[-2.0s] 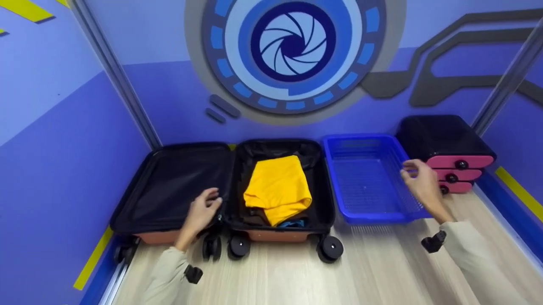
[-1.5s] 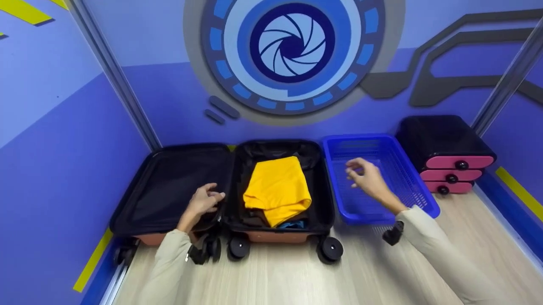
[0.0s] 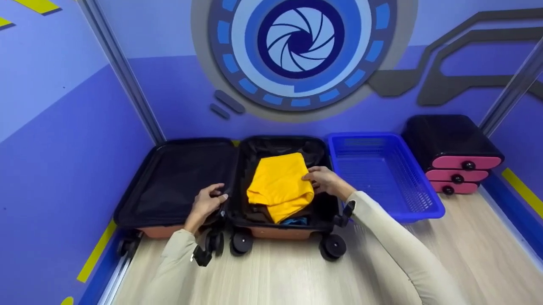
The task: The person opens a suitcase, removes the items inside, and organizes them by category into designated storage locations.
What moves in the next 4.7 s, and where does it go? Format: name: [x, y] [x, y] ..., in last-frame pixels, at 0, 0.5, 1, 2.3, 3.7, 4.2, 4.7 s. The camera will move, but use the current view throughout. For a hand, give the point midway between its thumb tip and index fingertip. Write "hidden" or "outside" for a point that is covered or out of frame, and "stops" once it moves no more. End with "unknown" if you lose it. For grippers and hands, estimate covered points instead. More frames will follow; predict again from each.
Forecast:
yellow folded garment: [281, 186] [280, 183] [301, 173] [374, 177] [376, 188] stops
right hand: [305, 180] [300, 172] [317, 156] [389, 162] [404, 179] [372, 169] [338, 172]

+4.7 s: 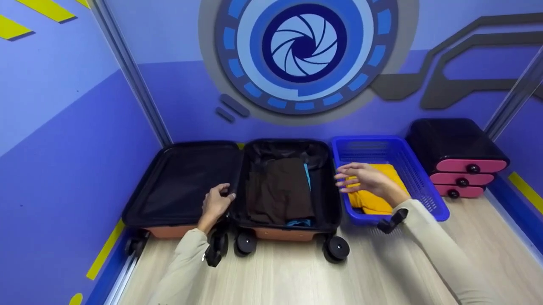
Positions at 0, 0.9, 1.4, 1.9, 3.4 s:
dark brown folded garment: [280, 191] [280, 191] [281, 190] [280, 190] [295, 182]
right hand: [341, 174] [312, 186] [306, 188] [304, 186] [320, 168]

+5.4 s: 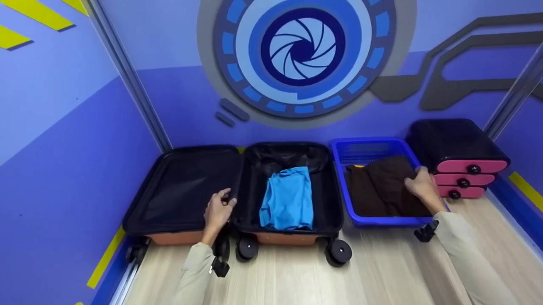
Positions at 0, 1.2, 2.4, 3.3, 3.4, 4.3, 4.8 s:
light blue folded garment: [288, 199] [288, 199] [288, 199] [284, 198] [284, 199] [310, 180] [366, 159]
right hand: [414, 175] [395, 180] [314, 188] [299, 197] [298, 198] [321, 173] [378, 152]

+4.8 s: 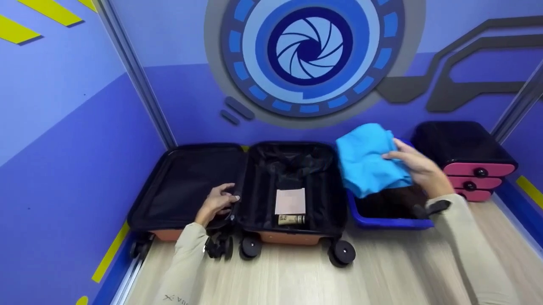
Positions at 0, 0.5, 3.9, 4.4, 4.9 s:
light blue folded garment: [371, 160] [382, 189] stops
right hand: [383, 153] [408, 196] unknown

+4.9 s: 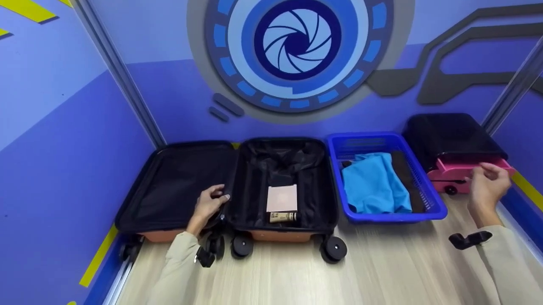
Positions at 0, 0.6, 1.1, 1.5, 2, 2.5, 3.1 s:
right hand: [478, 170] [396, 160] [344, 167] [319, 174] [298, 184] [292, 199] [297, 192]

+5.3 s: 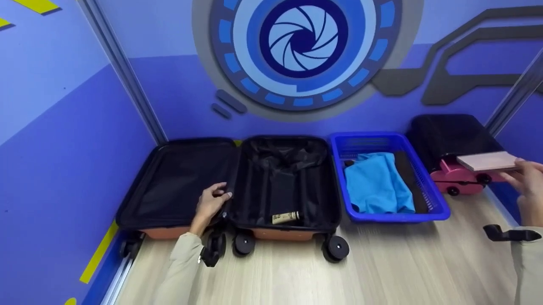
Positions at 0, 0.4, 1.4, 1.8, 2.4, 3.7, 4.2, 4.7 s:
left hand: [232, 191] [232, 191] [232, 192] [232, 191] [231, 191] [232, 191] [234, 185] [236, 180]

